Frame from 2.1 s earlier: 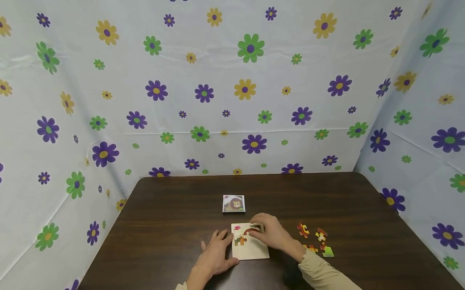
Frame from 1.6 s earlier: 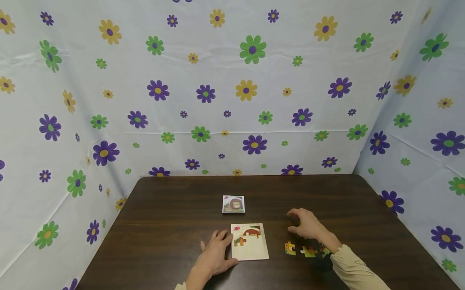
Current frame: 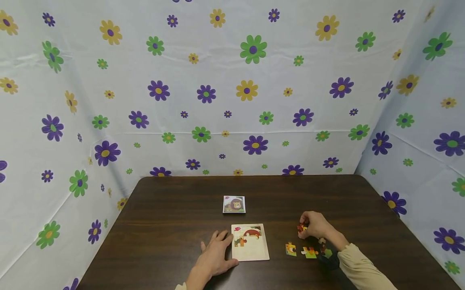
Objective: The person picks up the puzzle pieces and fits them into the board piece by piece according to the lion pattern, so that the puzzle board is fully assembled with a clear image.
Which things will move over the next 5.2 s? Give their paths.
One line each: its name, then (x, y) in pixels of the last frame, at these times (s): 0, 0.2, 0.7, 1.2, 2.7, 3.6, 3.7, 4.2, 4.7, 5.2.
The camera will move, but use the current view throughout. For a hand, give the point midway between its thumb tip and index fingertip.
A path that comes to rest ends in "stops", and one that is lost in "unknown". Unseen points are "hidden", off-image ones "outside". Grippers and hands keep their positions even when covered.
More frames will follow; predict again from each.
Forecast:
red and orange lion mane center puzzle piece: (302, 228) (302, 227) (293, 223) (275, 224) (250, 238) stops
right hand: (302, 233) (301, 233) (294, 223) (275, 223) (250, 242) (247, 243) (247, 243) (246, 244) (246, 244) (274, 231)

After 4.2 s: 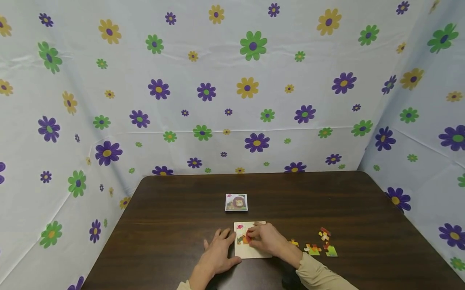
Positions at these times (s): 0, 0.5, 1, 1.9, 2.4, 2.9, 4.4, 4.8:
red and yellow lion face puzzle piece: (325, 234) (325, 234) (325, 234) (325, 234) (324, 234) (321, 231) (273, 225) (264, 233)
right hand: (248, 242) (249, 242) (277, 229) (320, 229) (327, 237) (321, 233) (271, 225) (262, 232)

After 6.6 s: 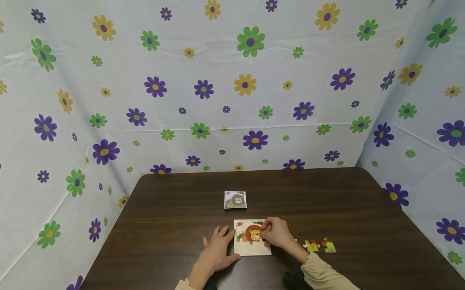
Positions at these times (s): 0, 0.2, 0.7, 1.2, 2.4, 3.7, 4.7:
orange and green lion cub corner puzzle piece: (295, 241) hidden hidden hidden hidden (288, 239) (263, 228)
right hand: (261, 235) (261, 233) (258, 238) (258, 239) (276, 238) (289, 242) (262, 228)

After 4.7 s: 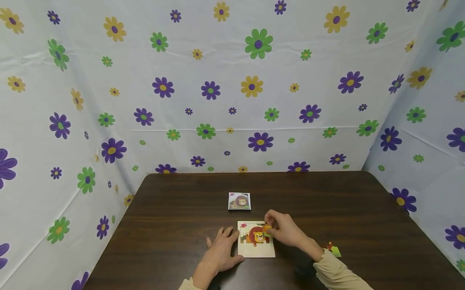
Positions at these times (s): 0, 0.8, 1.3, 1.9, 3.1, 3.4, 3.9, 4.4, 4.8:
orange and green lion cub corner puzzle piece: (267, 230) (249, 243) (247, 245) stops
right hand: (266, 230) (249, 242) (247, 246) (247, 247) (244, 251) stops

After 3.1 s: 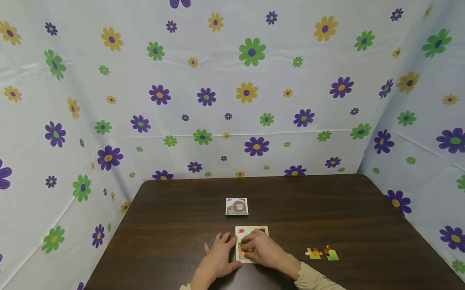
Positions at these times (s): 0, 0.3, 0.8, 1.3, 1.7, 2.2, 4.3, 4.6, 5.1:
right hand: (241, 256) (241, 257) (242, 259) (241, 257) (241, 257) (241, 258) (305, 252) (304, 247) (309, 248)

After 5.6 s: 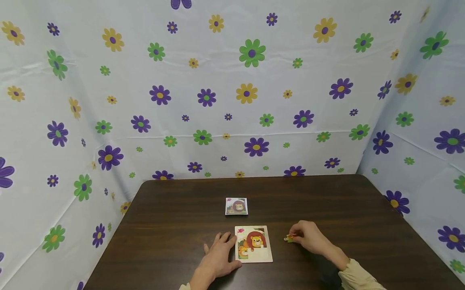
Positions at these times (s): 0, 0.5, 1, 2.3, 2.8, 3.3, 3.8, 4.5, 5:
orange and green edge puzzle piece: (291, 238) (273, 231) (258, 246) (252, 252) stops
right hand: (292, 241) (274, 233) (258, 245) (254, 253) (252, 252) (250, 257) (250, 257) (273, 241) (302, 243)

